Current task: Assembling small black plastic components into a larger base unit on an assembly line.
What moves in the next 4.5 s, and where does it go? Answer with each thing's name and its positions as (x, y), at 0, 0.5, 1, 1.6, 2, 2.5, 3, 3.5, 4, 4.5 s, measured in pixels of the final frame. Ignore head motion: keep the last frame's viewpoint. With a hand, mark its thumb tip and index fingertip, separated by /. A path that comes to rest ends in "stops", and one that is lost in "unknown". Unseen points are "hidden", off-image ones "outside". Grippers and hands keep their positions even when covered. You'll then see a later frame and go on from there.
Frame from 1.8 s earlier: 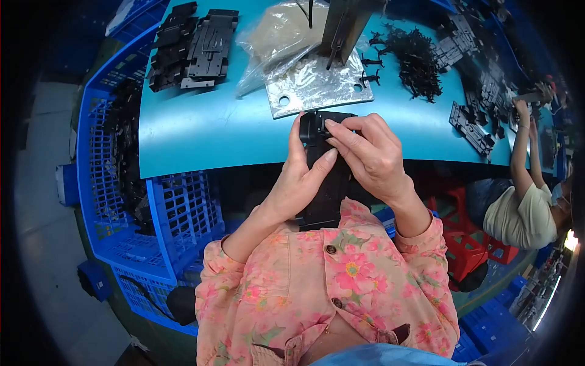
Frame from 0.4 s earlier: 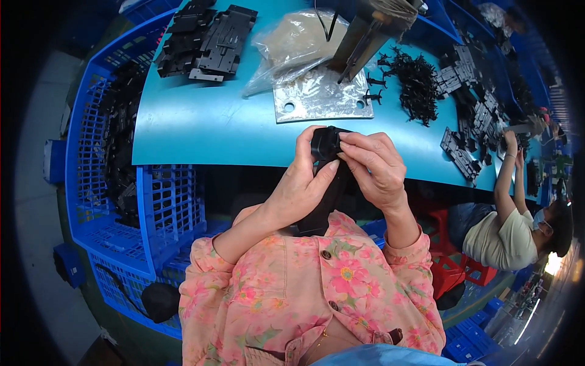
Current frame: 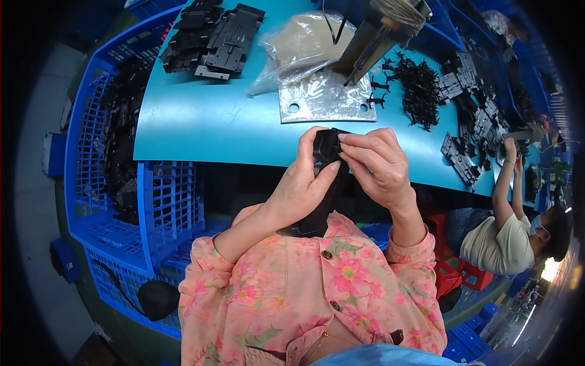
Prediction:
black plastic toy car chassis: (327, 185) (322, 183) (318, 185) (316, 187) (317, 187) (307, 174) (339, 163) (339, 154) (343, 149) (341, 145)
small black plastic axle piece: (337, 144) (333, 145) (328, 147) (325, 151) (329, 151) hidden hidden hidden hidden hidden
left hand: (335, 166)/(323, 129) (322, 140)/(320, 131) (315, 136)/(316, 130) (316, 148)/(306, 135) (322, 152)/(308, 136) (328, 129)/(306, 109) (329, 129)/(317, 103) (327, 101)/(331, 106) (331, 90)/(334, 101) (331, 82)/(334, 93)
right hand: (351, 156)/(349, 147) (351, 154)/(347, 141) (344, 156)/(339, 143) (343, 162)/(341, 148) (343, 161)/(343, 150) (335, 149)/(335, 128) (354, 125)/(342, 116) (375, 114)/(356, 108) (378, 109)/(366, 106) (381, 104)/(368, 102)

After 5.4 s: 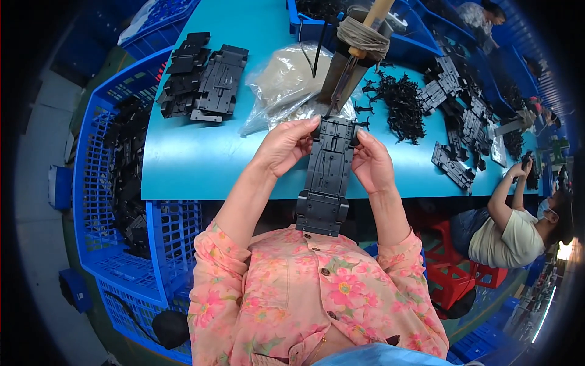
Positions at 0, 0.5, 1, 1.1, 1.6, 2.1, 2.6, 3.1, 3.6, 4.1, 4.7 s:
black plastic toy car chassis: (327, 174) (327, 173) (327, 173) (327, 173) (327, 173) (326, 174) (325, 173) (307, 169) (298, 165) stops
left hand: (315, 117)/(319, 126) (314, 116)/(321, 125) (313, 116)/(321, 125) (313, 117)/(322, 124) (313, 117)/(321, 124) (314, 118)/(322, 125) (314, 120)/(322, 126) (299, 117)/(306, 123) (293, 107)/(298, 116) stops
right hand: (363, 132)/(348, 129) (363, 132)/(351, 132) (363, 132)/(351, 133) (364, 132)/(352, 133) (363, 133)/(349, 132) (363, 134)/(351, 134) (363, 134)/(349, 134) (345, 131)/(337, 134) (340, 126)/(331, 130) (343, 127)/(332, 131) (340, 125)/(337, 133)

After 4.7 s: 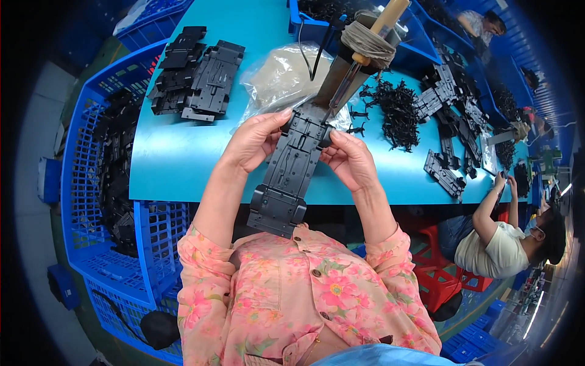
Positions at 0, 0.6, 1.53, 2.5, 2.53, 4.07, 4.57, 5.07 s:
black plastic toy car chassis: (290, 171) (291, 171) (290, 171) (323, 163) stops
left hand: (286, 109)/(291, 119) (287, 111)/(293, 120) (285, 111)/(292, 120) (317, 103)/(321, 114) stops
right hand: (336, 130)/(332, 138) (337, 134)/(326, 136) (335, 132)/(323, 133) (365, 122)/(353, 124) (365, 122)/(353, 124) unknown

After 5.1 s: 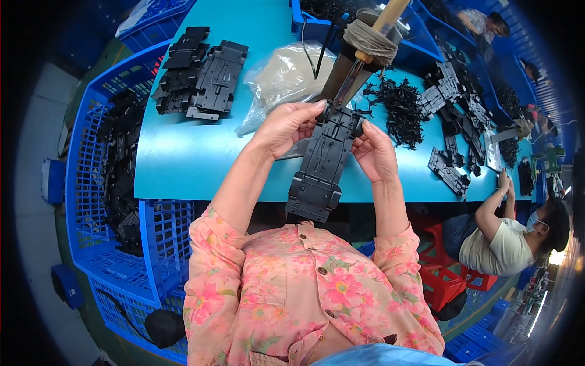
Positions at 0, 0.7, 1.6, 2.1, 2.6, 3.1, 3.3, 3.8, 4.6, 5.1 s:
black plastic toy car chassis: (324, 161) (302, 155) (301, 152) (301, 152) (301, 153) (301, 153) (301, 153) (300, 152) (300, 153) (296, 184)
left hand: (322, 103)/(324, 114) (299, 98)/(302, 107) (296, 93)/(298, 104) stops
right hand: (368, 123)/(356, 123) (346, 117)/(336, 120) (345, 112)/(334, 114) (345, 112)/(335, 117) (343, 114)/(334, 116) (344, 113)/(335, 117) (346, 113)/(336, 118) (345, 113)/(335, 116) (345, 113)/(334, 114) (335, 148)/(325, 149)

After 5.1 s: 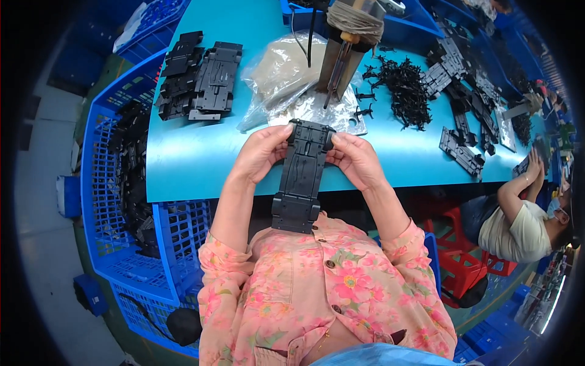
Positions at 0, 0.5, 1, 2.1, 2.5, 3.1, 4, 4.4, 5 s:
black plastic toy car chassis: (303, 176) (328, 182) (306, 189) (297, 198) (304, 199) (427, 148) hidden hidden hidden
black plastic toy car chassis: (216, 80) (216, 80) (216, 80) (216, 80) (216, 80) (216, 80) (221, 78) (219, 74) (218, 94)
left hand: (288, 125)/(298, 131) (332, 205)/(321, 181) (314, 193)/(302, 168) (253, 151)/(284, 144) (263, 148)/(293, 146) (284, 158)/(305, 155) (227, 106)/(209, 90) (228, 103)/(205, 81) (220, 137)/(182, 117)
right hand: (338, 136)/(328, 138) (343, 162)/(324, 155) (331, 158)/(315, 157) (310, 148)/(313, 153) (315, 148)/(316, 153) (466, 158)/(465, 158) (486, 134)/(483, 129) (443, 142)/(438, 135) (387, 156)/(379, 152)

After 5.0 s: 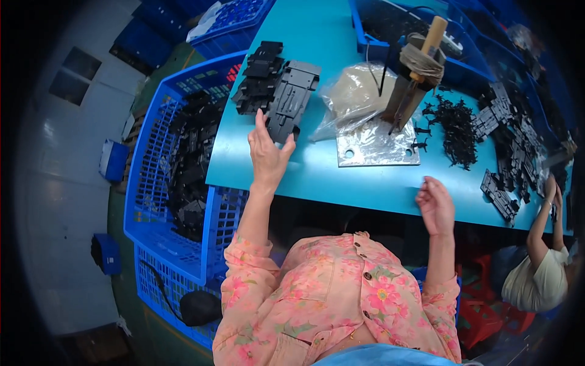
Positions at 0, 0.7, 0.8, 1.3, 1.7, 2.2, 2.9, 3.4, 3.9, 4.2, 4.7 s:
black plastic toy car chassis: (292, 101) (334, 176) (335, 176) (338, 190) (348, 231) (314, 192) (343, 196) (357, 204) (365, 208) stops
small black plastic axle piece: hidden hidden hidden hidden hidden hidden (427, 174) (418, 175) (375, 173) (378, 173) (379, 175)
left hand: (289, 139)/(259, 112) (295, 192)/(286, 172) (296, 190)/(290, 171) (333, 197)/(339, 186) (345, 190)/(370, 197) (310, 187)/(326, 162) (333, 172)/(353, 169) (337, 166)/(373, 170) (352, 173)/(376, 176) (351, 172)/(380, 178) (358, 174)/(378, 174)
right hand: (432, 184)/(426, 179) (341, 192)/(331, 184) (343, 191)/(333, 183) (360, 184)/(349, 187) (357, 224)/(354, 218) (447, 159)/(451, 153) (430, 178)/(431, 175) (417, 177)/(417, 168) (380, 182)/(380, 169) (383, 181)/(384, 169) (385, 182)/(385, 171)

